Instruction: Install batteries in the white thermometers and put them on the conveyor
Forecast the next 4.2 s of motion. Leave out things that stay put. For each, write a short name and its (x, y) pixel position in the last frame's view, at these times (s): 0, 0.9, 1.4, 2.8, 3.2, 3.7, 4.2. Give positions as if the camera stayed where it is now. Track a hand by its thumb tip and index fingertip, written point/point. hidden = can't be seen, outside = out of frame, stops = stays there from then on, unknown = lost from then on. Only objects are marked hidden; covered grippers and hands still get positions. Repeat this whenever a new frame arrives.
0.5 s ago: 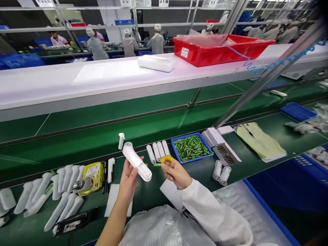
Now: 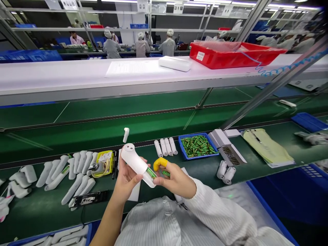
white thermometer: (138, 165) (137, 169) (143, 163) (140, 122) (105, 132) stops
white thermometer: (158, 148) (158, 148) (158, 148) (158, 148) (156, 149) (140, 156) (132, 162)
pair of green batteries: hidden hidden hidden hidden (195, 143) (175, 145) (143, 172)
left hand: (142, 173)/(129, 147) (141, 174)/(125, 150) (144, 164)/(134, 148) (143, 133)/(140, 128) (159, 158)/(159, 157) (133, 142)/(137, 139) (120, 147)/(129, 146)
right hand: (151, 183)/(154, 174) (153, 173)/(154, 168) (156, 172)/(154, 163) unknown

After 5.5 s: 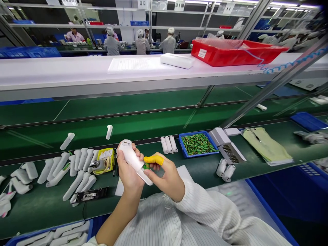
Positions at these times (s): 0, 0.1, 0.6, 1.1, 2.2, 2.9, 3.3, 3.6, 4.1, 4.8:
white thermometer: (135, 161) (135, 161) (149, 151) (149, 153) (111, 129) stops
white thermometer: (164, 145) (164, 145) (164, 145) (164, 145) (160, 147) (143, 151) (141, 158) (138, 160) (137, 161) (154, 147)
pair of green batteries: hidden hidden hidden hidden hidden (152, 160) (151, 167) (155, 165) (147, 167) hidden
left hand: (121, 147)/(131, 146) (120, 148)/(130, 147) (149, 146)/(150, 138) (151, 139)/(155, 140) (159, 154)/(160, 153) (132, 137)/(138, 132) (131, 140)/(137, 139) (125, 142)/(131, 140) (123, 147)/(129, 143) (154, 144)/(154, 139)
right hand: (145, 171)/(143, 164) (147, 172)/(142, 165) (161, 158)/(155, 155) (162, 152)/(155, 157) unknown

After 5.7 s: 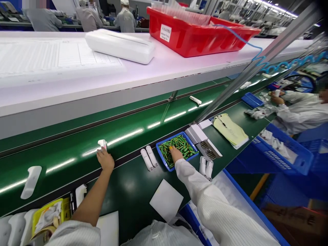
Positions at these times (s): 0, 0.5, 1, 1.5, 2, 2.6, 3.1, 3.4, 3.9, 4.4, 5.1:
white thermometer: (102, 146) (18, 200) stops
white thermometer: (147, 159) (138, 167) (104, 218) outside outside outside (102, 228) (105, 230) (119, 176) (103, 144) (86, 156)
white thermometer: (152, 156) (152, 156) (152, 156) (152, 156) (152, 156) (152, 156) (152, 156) (152, 156) (152, 156) (152, 156) (138, 165)
pair of green batteries: hidden (177, 148) (160, 191) outside outside outside hidden hidden hidden hidden hidden
left hand: (114, 150)/(110, 144) (137, 180)/(138, 179) (77, 210)/(92, 192) outside outside outside outside outside/(93, 241) (115, 170)/(123, 172) (119, 149)/(115, 143) (138, 168)/(132, 160)
right hand: (167, 153)/(169, 150) (172, 146)/(173, 145) (154, 180)/(154, 179) outside outside outside outside outside (152, 176)/(150, 173) (162, 153)/(164, 150) (172, 154)/(170, 157)

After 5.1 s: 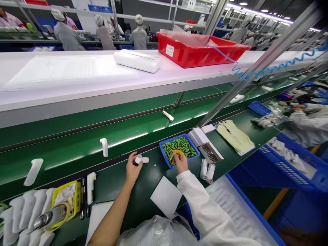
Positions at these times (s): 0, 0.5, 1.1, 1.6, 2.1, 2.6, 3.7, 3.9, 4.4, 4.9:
white thermometer: (142, 159) (98, 219) outside outside outside (82, 245) hidden hidden (84, 153) (84, 153)
white thermometer: (168, 115) (168, 115) (168, 115) (168, 115) (168, 115) (168, 115) hidden hidden hidden (108, 154)
pair of green batteries: (175, 155) (117, 231) outside outside hidden hidden hidden hidden hidden hidden
left hand: (142, 160)/(137, 153) (76, 197)/(90, 190) outside/(57, 229) outside/(56, 239) (41, 235)/(68, 205) outside/(107, 198) (127, 136)/(120, 130) (122, 135)/(116, 130) unknown
right hand: (173, 149)/(171, 153) (101, 242)/(117, 228) outside outside outside/(105, 225) (120, 218)/(112, 214) unknown

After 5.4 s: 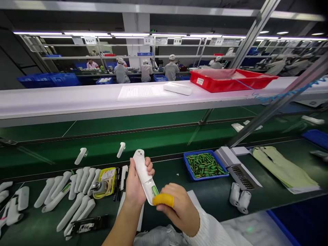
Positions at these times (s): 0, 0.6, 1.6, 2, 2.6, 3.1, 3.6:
white thermometer: (146, 176) (145, 186) (165, 180) (261, 199) (255, 175) stops
white thermometer: (235, 194) (235, 194) (235, 194) (235, 194) (222, 186) (208, 187) (167, 176)
white thermometer: (244, 202) (244, 202) (244, 202) (238, 204) (230, 208) (205, 201) (205, 201)
pair of green batteries: (155, 191) (158, 202) (187, 186) hidden hidden hidden (201, 188)
left hand: (135, 158)/(144, 153) (130, 164)/(142, 159) (161, 164)/(171, 162) (225, 203)/(226, 194) (217, 203)/(222, 204) (198, 191)/(205, 191) (156, 155)/(162, 149)
right hand: (159, 207)/(154, 206) (165, 201)/(163, 191) (185, 197)/(181, 195) (254, 202)/(249, 205) (265, 193)/(266, 194) (269, 210)/(259, 212) (213, 196)/(204, 198)

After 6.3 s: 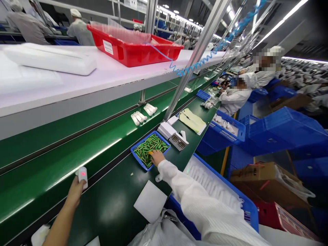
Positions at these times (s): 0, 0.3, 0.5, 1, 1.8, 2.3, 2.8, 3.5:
white thermometer: hidden (69, 170) (51, 179) stops
white thermometer: (159, 177) (159, 177) (161, 177) (151, 184) outside outside outside (87, 220)
pair of green batteries: hidden hidden hidden (154, 151) outside outside hidden hidden
right hand: (147, 161)/(147, 156) (147, 157)/(146, 153) (146, 155)/(146, 152) (152, 146)/(151, 149) outside outside outside outside

